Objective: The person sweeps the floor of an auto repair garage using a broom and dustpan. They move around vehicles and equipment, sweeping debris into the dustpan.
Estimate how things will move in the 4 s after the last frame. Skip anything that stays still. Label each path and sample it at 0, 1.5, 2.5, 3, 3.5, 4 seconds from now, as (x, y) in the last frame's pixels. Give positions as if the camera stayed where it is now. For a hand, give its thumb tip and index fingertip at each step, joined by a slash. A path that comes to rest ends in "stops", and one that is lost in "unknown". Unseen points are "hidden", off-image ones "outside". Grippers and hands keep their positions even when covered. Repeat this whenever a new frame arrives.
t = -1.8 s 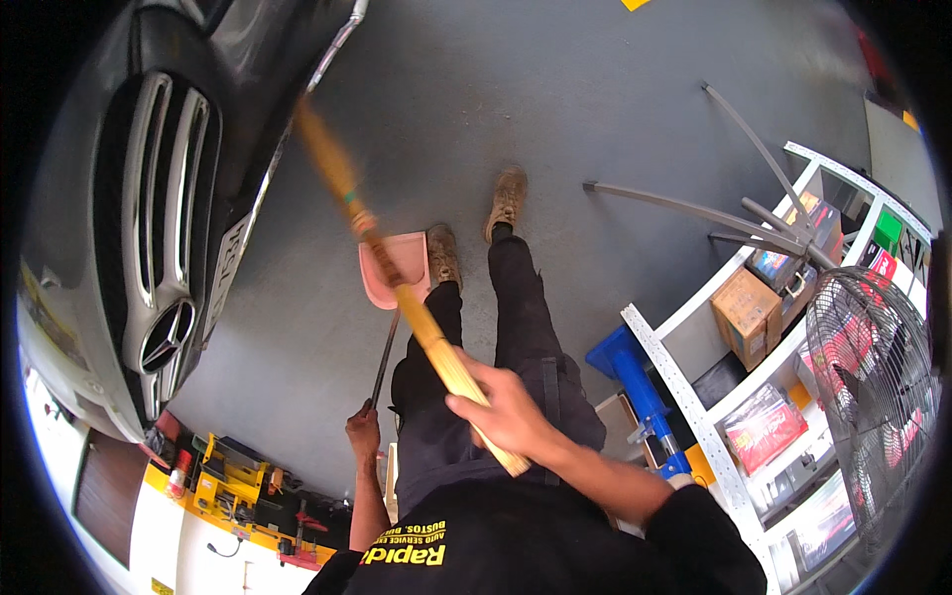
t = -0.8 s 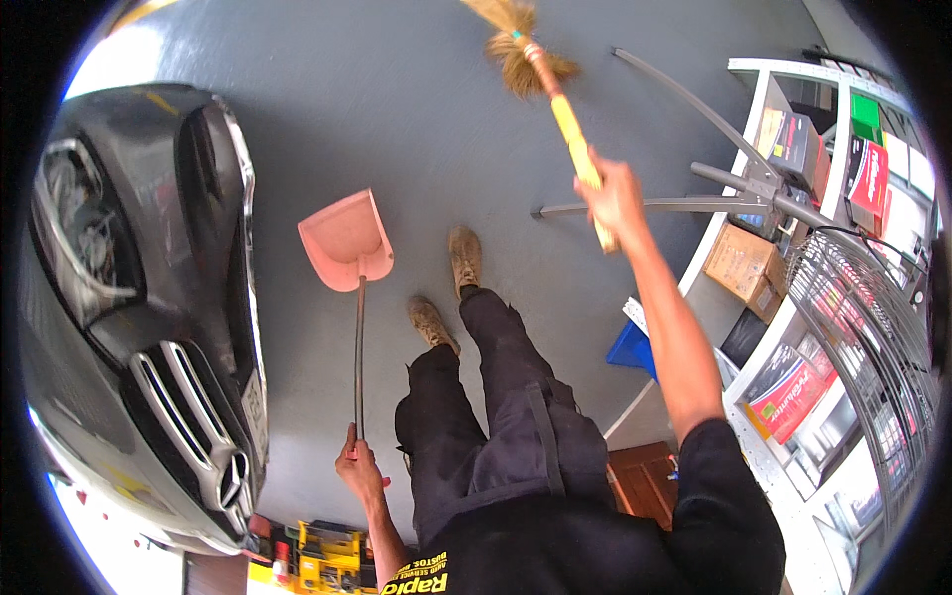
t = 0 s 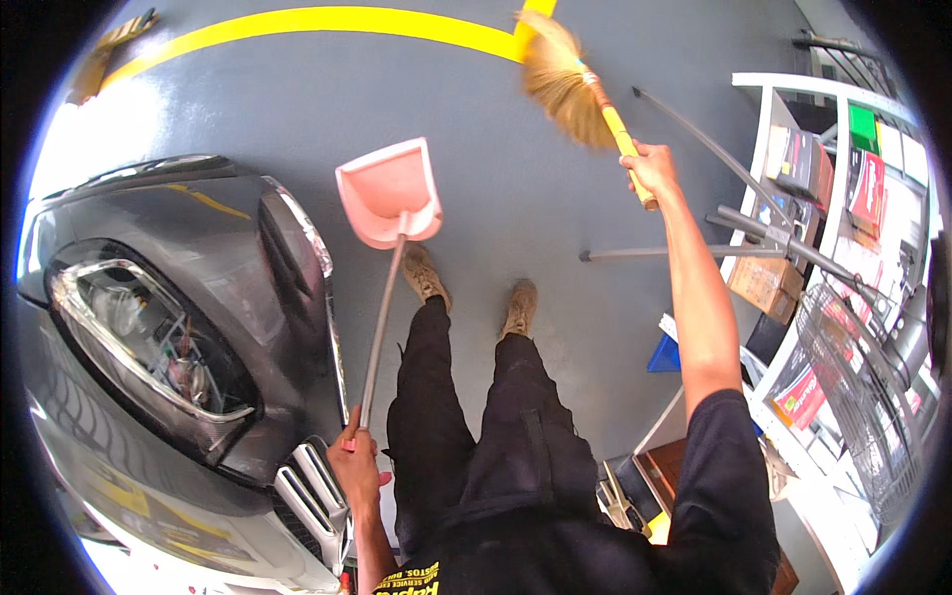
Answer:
straw broom with yellow handle: (595, 89) outside outside (533, 41) outside outside
pink long-handled dustpan: (393, 201) outside outside outside outside outside
left hand: (361, 436)/(353, 412) (200, 114)/(211, 122) (160, 22)/(169, 33) unknown
right hand: (617, 162)/(619, 144) outside outside (461, 56)/(466, 110) outside outside

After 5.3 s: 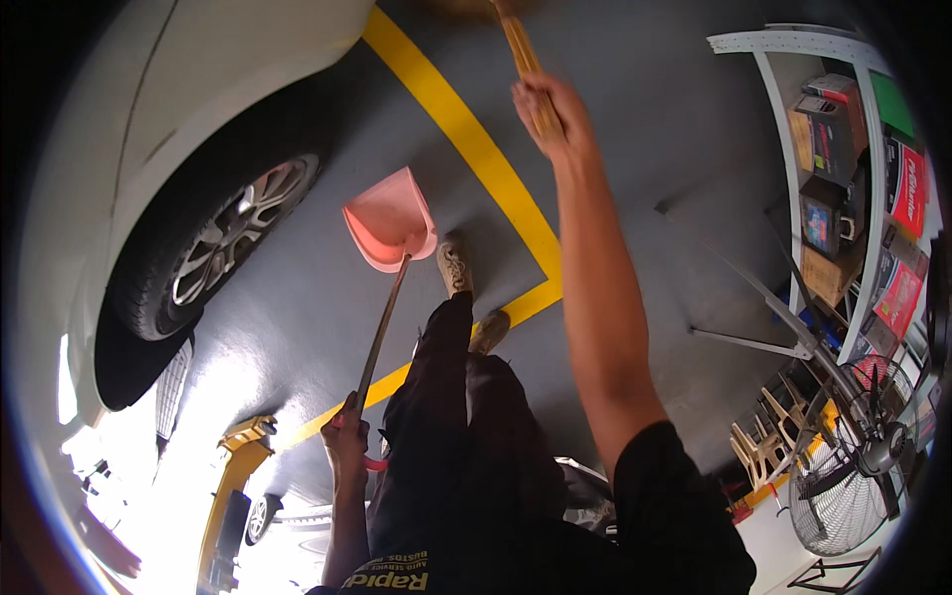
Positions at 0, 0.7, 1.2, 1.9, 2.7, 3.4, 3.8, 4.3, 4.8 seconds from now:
straw broom with yellow handle: (510, 21) (791, 249) (742, 58) (744, 66) hidden outside hidden hidden hidden
pink long-handled dustpan: (394, 226) (544, 122) (586, 99) (534, 73) (514, 62) (501, 21) outside hidden hidden
left hand: (354, 409)/(356, 396) (460, 270)/(453, 262) (516, 195)/(520, 221) (515, 216)/(500, 210) (536, 211)/(521, 208) (629, 114)/(616, 132) outside unknown
right hand: (525, 74)/(531, 80) (777, 273)/(775, 278) (735, 113)/(730, 109) (777, 119)/(766, 118) unknown

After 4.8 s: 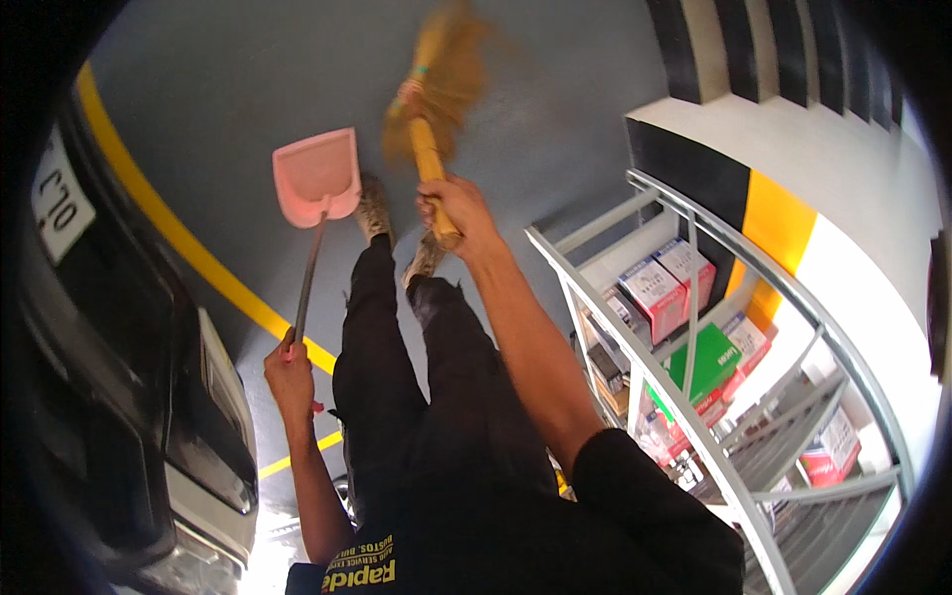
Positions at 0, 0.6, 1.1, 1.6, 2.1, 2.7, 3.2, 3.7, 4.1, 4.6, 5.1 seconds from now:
straw broom with yellow handle: (415, 107) (659, 198) (581, 25) (672, 41) outside outside hidden hidden hidden (310, 144) (165, 38)
pink long-handled dustpan: (318, 184) (347, 150) (374, 128) (356, 117) (408, 14) outside outside outside (334, 19) (480, 175) (412, 170)
left hand: (299, 344)/(293, 328) (308, 292)/(303, 283) (345, 275)/(331, 270) (391, 279)/(375, 274) (428, 143)/(414, 151) (426, 97)/(412, 104) (435, 16)/(419, 37) outside/(486, 17) (604, 42)/(579, 62) (659, 172)/(656, 164) (617, 173)/(603, 174)
right hand: (429, 189)/(428, 186) (644, 252)/(643, 250) (608, 111)/(599, 107) (689, 110)/(684, 100) outside outside unknown

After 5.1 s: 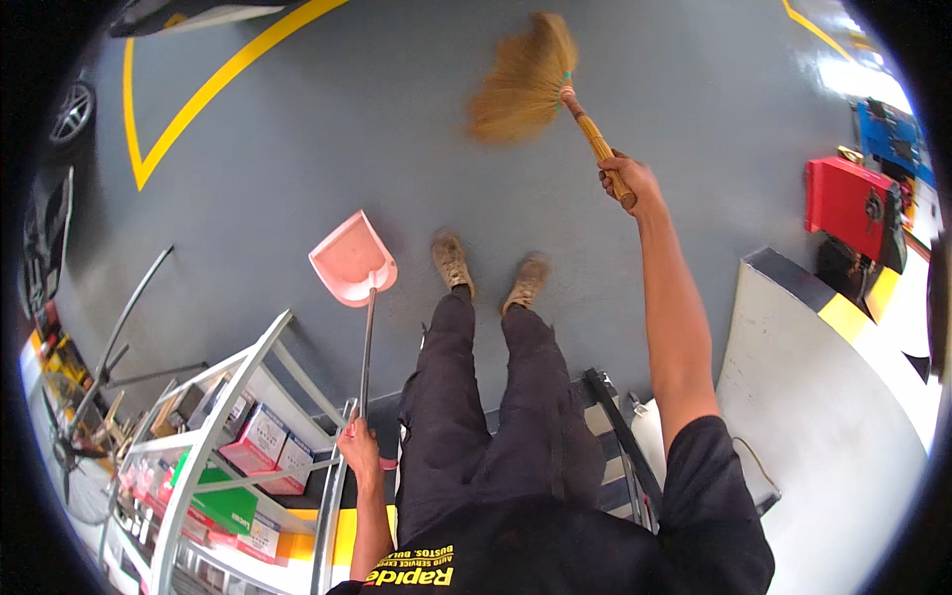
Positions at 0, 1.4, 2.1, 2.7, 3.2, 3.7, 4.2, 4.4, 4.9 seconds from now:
straw broom with yellow handle: (573, 104) (717, 33) (635, 184) (738, 38) (708, 197) (747, 113) (791, 65) (798, 71) (763, 76)
pink long-handled dustpan: (355, 265) (531, 53) (547, 2) (584, 11) (636, 8) (686, 32) (726, 21) (730, 9) outside
left hand: (360, 421)/(356, 409) (451, 171)/(439, 171) (422, 2)/(416, 11) outside outside outside outside outside outside
right hand: (598, 161)/(596, 154) (727, 75)/(721, 75) (638, 235)/(625, 239) (732, 59)/(727, 53) (703, 273)/(687, 275) (745, 123)/(740, 127) (785, 83)/(781, 81) (799, 105)/(787, 95) (791, 101)/(779, 96)

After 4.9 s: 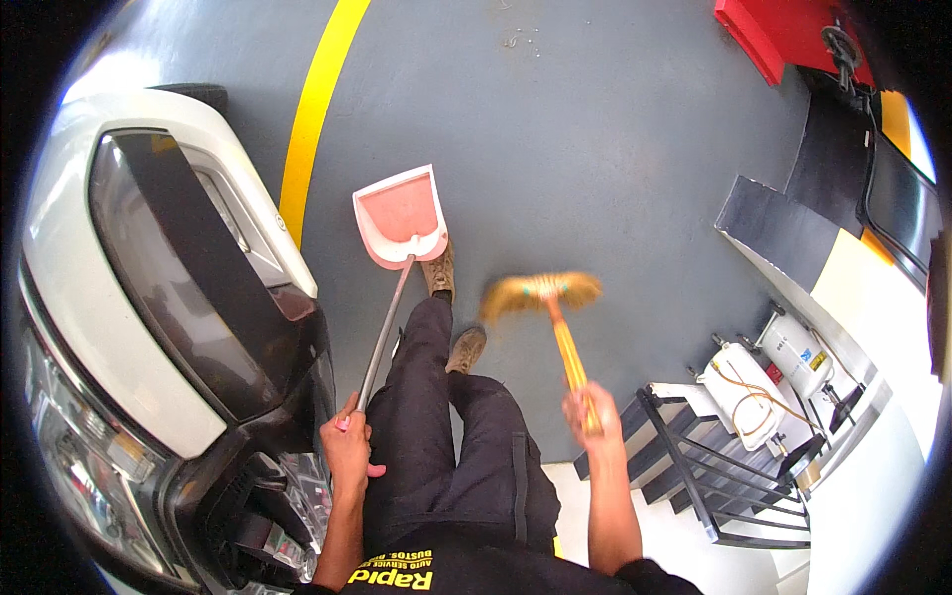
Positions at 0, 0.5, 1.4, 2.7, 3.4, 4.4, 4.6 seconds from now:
straw broom with yellow handle: (553, 308) outside (310, 75) outside hidden (739, 37) outside
pink long-handled dustpan: (402, 225) (386, 225) (343, 244) outside hidden outside hidden
left hand: (358, 416)/(357, 396) (352, 418)/(350, 395) (374, 392)/(378, 405) outside unknown
right hand: (582, 385)/(570, 377) (593, 63)/(577, 68) (360, 103)/(370, 100) outside unknown

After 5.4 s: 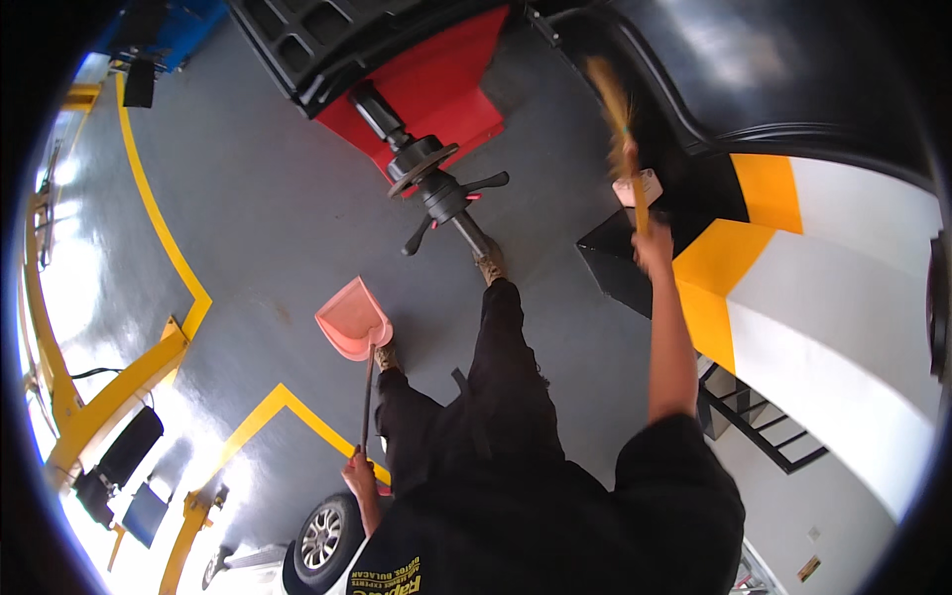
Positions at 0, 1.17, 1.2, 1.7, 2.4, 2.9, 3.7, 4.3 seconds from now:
straw broom with yellow handle: (629, 156) (509, 204) (487, 217) (483, 255) (252, 319) (211, 402) (163, 279) (148, 381)
pink long-handled dustpan: (355, 323) (387, 299) (369, 312) (304, 405) (324, 429) (301, 435) (253, 395) (215, 408)
left hand: (361, 452)/(363, 447) (420, 446)/(419, 439) (413, 452)/(413, 445) (373, 477)/(374, 471) (378, 499)/(381, 491) (365, 497)/(372, 499) (291, 478)/(300, 470) (255, 475)/(258, 475)
right hand: (634, 237)/(636, 227) (537, 262)/(536, 257) (516, 282)/(514, 275) (576, 344)/(573, 321) (269, 326)/(273, 323) (255, 433)/(253, 415) (178, 273)/(182, 265) (169, 398)/(167, 377)

